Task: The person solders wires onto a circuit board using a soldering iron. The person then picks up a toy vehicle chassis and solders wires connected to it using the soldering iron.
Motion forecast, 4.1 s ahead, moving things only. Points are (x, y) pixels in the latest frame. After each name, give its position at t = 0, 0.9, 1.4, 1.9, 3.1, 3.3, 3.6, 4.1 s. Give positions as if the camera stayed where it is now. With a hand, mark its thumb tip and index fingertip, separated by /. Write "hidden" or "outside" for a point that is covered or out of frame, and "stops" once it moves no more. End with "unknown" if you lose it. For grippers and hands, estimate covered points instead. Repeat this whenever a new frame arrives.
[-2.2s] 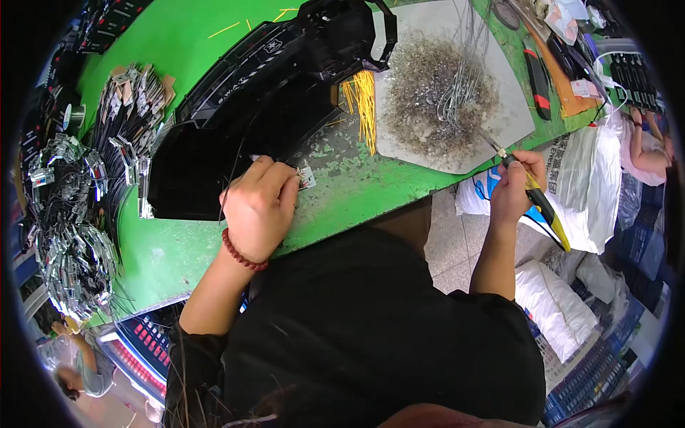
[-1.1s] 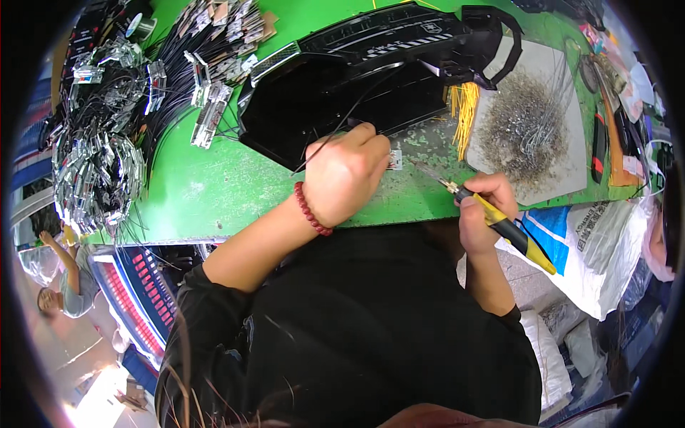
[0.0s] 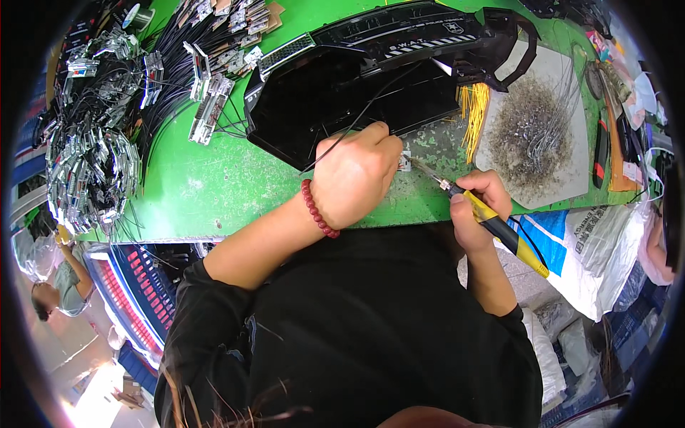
yellow and black soldering iron: (483, 214) (483, 212) (485, 211) (485, 210) (483, 206) (479, 213) (460, 205) (439, 209)
right hand: (452, 195)/(462, 185) (456, 193)/(465, 183) (455, 192)/(464, 182) (458, 193)/(467, 183) (454, 189)/(460, 160) (449, 192)/(452, 174) (438, 179)/(439, 180) (429, 192)/(418, 187)

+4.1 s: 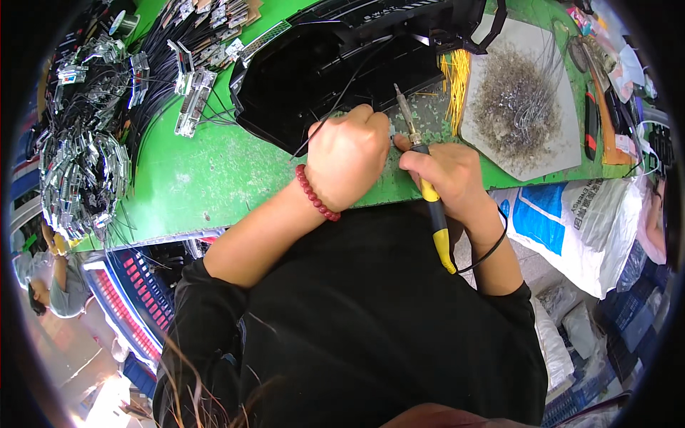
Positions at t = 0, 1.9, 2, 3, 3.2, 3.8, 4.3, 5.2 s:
yellow and black soldering iron: (427, 184) (478, 190) (477, 190) (453, 165) (456, 160) (440, 172) (444, 172) (473, 177)
small circuit board with wires: hidden (391, 135) (392, 135) (408, 138) (408, 136) (404, 133) (407, 133) (409, 140)
left hand: (378, 132)/(372, 139) (378, 135)/(376, 140) (378, 135)/(376, 140) (386, 150)/(392, 134) (388, 147)/(390, 136) (352, 138)/(367, 92) (378, 144)/(397, 128) (418, 164)/(419, 134)
right hand: (415, 168)/(403, 163) (446, 174)/(457, 162) (445, 174)/(457, 163) (419, 142)/(431, 129) (423, 137)/(433, 124) (422, 158)/(417, 144) (422, 156)/(419, 142) (436, 154)/(442, 143)

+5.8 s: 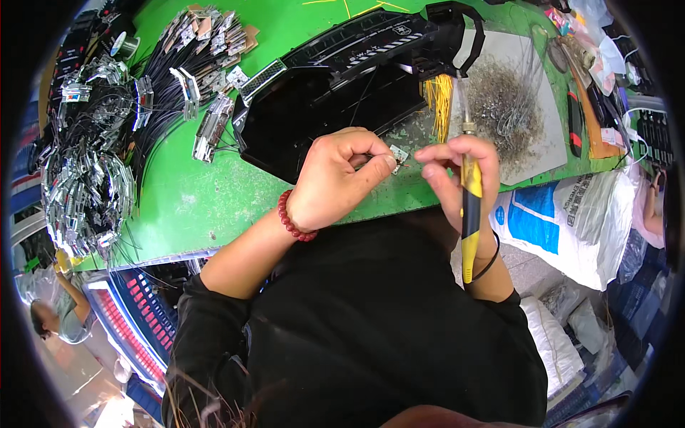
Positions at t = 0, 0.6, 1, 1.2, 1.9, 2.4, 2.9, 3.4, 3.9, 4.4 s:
yellow and black soldering iron: (471, 180) (459, 177) (458, 177) (458, 178) (457, 180) (458, 185) (483, 205) (475, 209) stops
right hand: (425, 167)/(446, 142) (411, 173)/(439, 139) (411, 179)/(433, 140) (409, 182)/(433, 138) (408, 186)/(435, 148) (420, 172)/(439, 148) (469, 199)/(461, 168) (447, 199)/(456, 188) (447, 201)/(458, 190) (454, 203)/(465, 192)

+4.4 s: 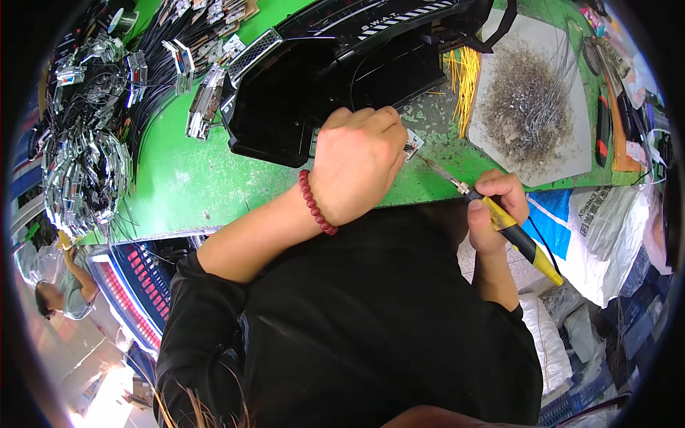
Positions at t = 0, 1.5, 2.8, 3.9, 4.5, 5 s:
yellow and black soldering iron: (496, 214) (575, 217) (504, 205) (505, 201) (504, 200) (449, 155)
black toy vehicle chassis: (351, 70) (351, 70) (351, 70) (351, 70) (351, 70) (344, 42)
left hand: (398, 150)/(393, 147) (391, 150)/(389, 149) (396, 151)/(393, 146) (396, 151)/(393, 146) (395, 150)/(391, 147) (391, 143)/(386, 132)
right hand: (469, 200)/(482, 190) (563, 191)/(565, 186) (472, 192)/(480, 183) (478, 189)/(484, 180) (480, 189)/(488, 170) (418, 159)/(410, 145)

